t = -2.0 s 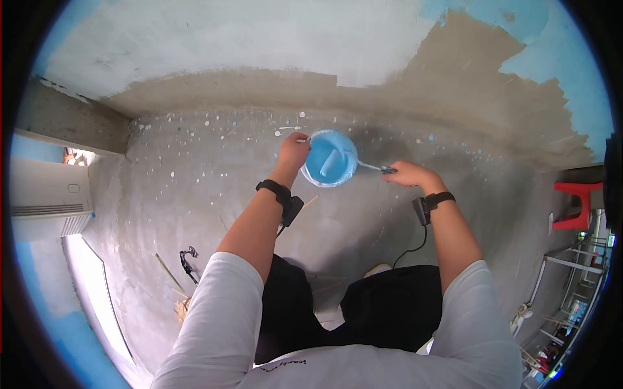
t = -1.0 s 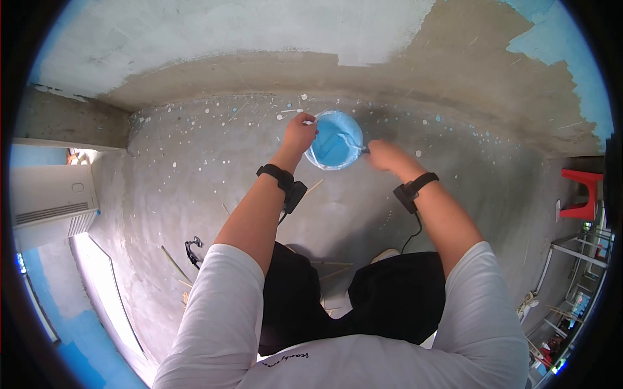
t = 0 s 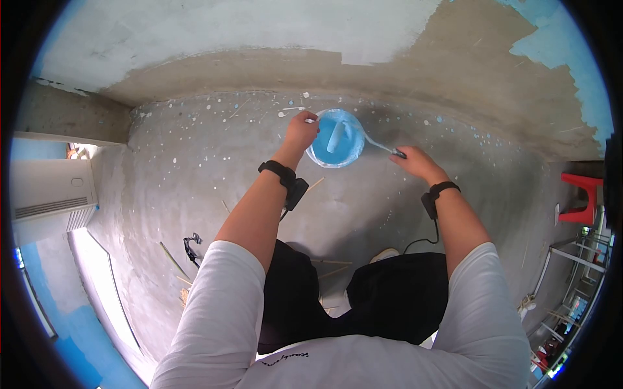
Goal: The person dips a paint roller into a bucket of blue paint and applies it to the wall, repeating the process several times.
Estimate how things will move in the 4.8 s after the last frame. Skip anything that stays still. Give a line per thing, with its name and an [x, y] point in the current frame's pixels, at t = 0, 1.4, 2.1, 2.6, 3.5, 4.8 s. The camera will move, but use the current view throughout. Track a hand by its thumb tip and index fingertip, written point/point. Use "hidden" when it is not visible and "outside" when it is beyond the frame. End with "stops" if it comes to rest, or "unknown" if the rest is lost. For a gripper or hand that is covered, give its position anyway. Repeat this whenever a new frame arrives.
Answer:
blue paint roller: [368, 139] [368, 137] [370, 138] [402, 91] outside outside
right hand: [392, 157]/[402, 159] [392, 156]/[403, 157] [395, 156]/[406, 158] [420, 128]/[432, 134] [455, 16]/[440, 19] [424, 47]/[414, 59]

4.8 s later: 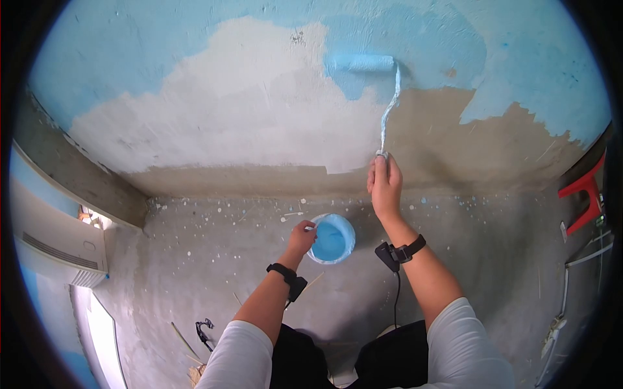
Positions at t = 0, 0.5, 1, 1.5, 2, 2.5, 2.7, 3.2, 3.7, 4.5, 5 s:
blue paint roller: [391, 105] [378, 147] [400, 126] [401, 124] [392, 143] [390, 154] [391, 152] [388, 145] [408, 122] [400, 129] [398, 158]
right hand: [378, 158]/[373, 169] [364, 186]/[357, 195] [384, 169]/[375, 179] [385, 168]/[376, 179] [380, 183]/[375, 189] [381, 190]/[377, 193] [382, 189]/[379, 193] [379, 183]/[374, 188] [393, 163]/[385, 172] [385, 168]/[374, 178] [393, 191]/[393, 195]

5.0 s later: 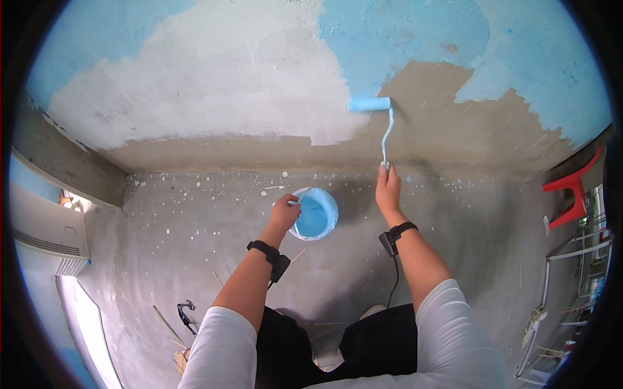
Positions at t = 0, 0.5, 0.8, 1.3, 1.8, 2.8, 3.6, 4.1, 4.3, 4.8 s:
blue paint roller: [388, 131] [376, 100] [381, 136] [380, 103] [383, 136] [368, 133] [372, 124] [369, 145] [371, 147] [368, 131]
right hand: [382, 166]/[381, 170] [371, 143]/[370, 149] [379, 168]/[379, 171] [374, 145]/[370, 155] [374, 168]/[370, 180] [356, 166]/[350, 181] [359, 160]/[352, 173] [365, 176]/[362, 188] [369, 178]/[368, 187] [371, 165]/[372, 174]

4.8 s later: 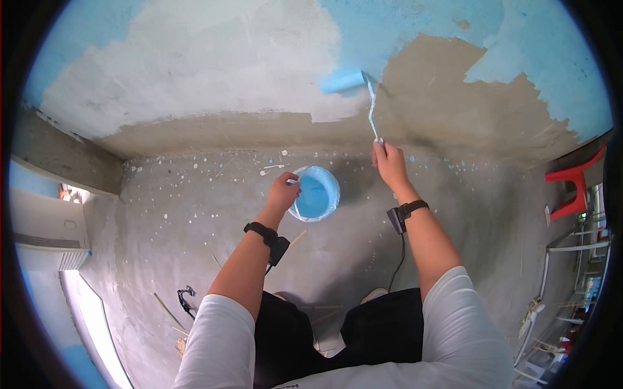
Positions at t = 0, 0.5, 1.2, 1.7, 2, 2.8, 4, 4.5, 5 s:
blue paint roller: [372, 108] [379, 124] [342, 190] [328, 192] [328, 192] [331, 191] [334, 189] [339, 188] [340, 186]
right hand: [375, 143]/[376, 153] [385, 155]/[390, 161] [360, 198]/[377, 201] [340, 200]/[356, 204] [341, 200]/[355, 200] [352, 200]/[359, 196] [359, 198]/[369, 197] stops

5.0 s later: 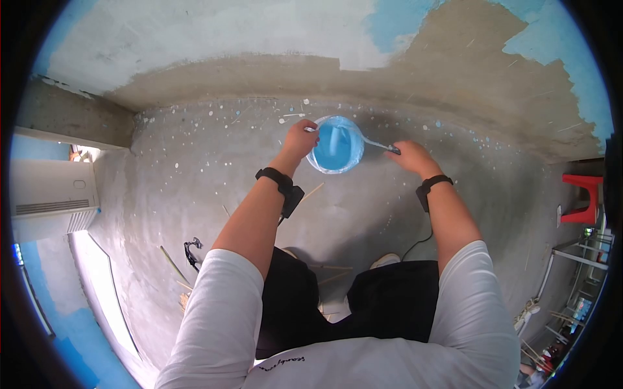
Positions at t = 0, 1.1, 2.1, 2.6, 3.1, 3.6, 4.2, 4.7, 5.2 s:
blue paint roller: [364, 139] [362, 139] [365, 143] [381, 118] [447, 35] [432, 57] [422, 79] [414, 66] [407, 79]
right hand: [387, 154]/[398, 155] [387, 153]/[397, 154] [389, 156]/[400, 154] [403, 143]/[415, 144] [427, 74]/[433, 89] [419, 92]/[422, 103] [411, 111]/[414, 125] [403, 101]/[405, 116] [391, 113]/[388, 129]

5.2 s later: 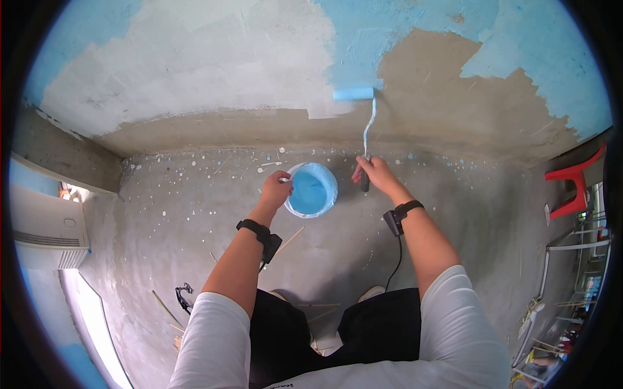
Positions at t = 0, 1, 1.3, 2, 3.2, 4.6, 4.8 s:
blue paint roller: [371, 122] [377, 89] [369, 108] [364, 123] [374, 134] [368, 76] [389, 53]
right hand: [358, 156]/[358, 171] [353, 128]/[348, 146] [350, 143]/[348, 160] [351, 157]/[351, 175] [366, 164]/[370, 178] [364, 121]/[367, 133] [377, 101]/[368, 114]

